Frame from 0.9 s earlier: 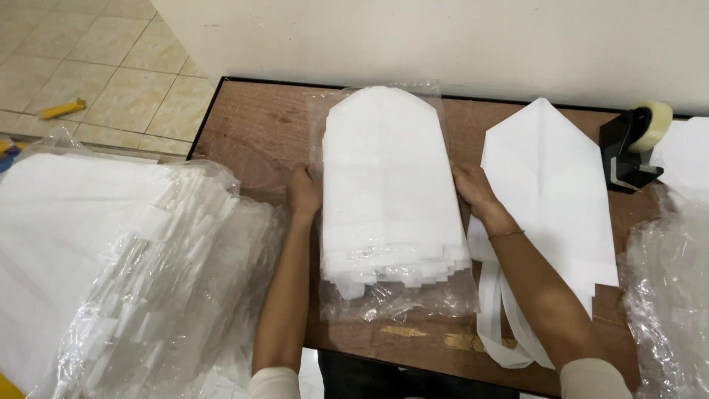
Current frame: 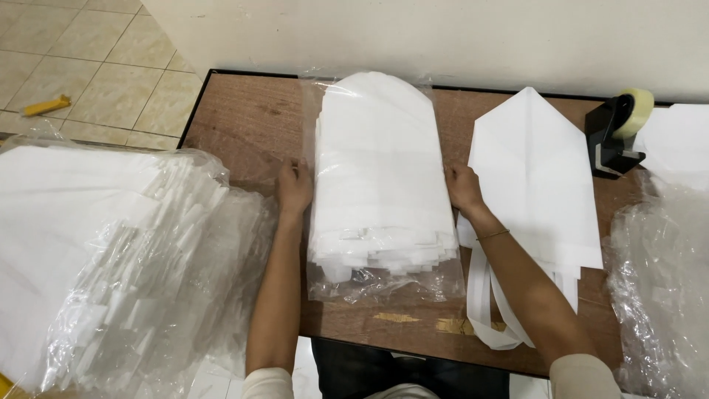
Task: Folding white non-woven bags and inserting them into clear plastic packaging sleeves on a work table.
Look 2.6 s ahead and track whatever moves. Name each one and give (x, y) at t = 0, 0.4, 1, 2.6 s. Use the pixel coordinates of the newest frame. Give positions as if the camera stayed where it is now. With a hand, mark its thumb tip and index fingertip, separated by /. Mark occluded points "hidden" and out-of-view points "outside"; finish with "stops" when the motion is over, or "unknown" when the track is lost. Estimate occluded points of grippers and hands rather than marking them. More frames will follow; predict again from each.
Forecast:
left hand: (296, 159)/(304, 165) (308, 190)/(310, 194) (396, 272)/(412, 267) (396, 285)/(394, 288)
right hand: (447, 164)/(443, 178) (449, 176)/(440, 194) (410, 344)/(402, 324) unknown

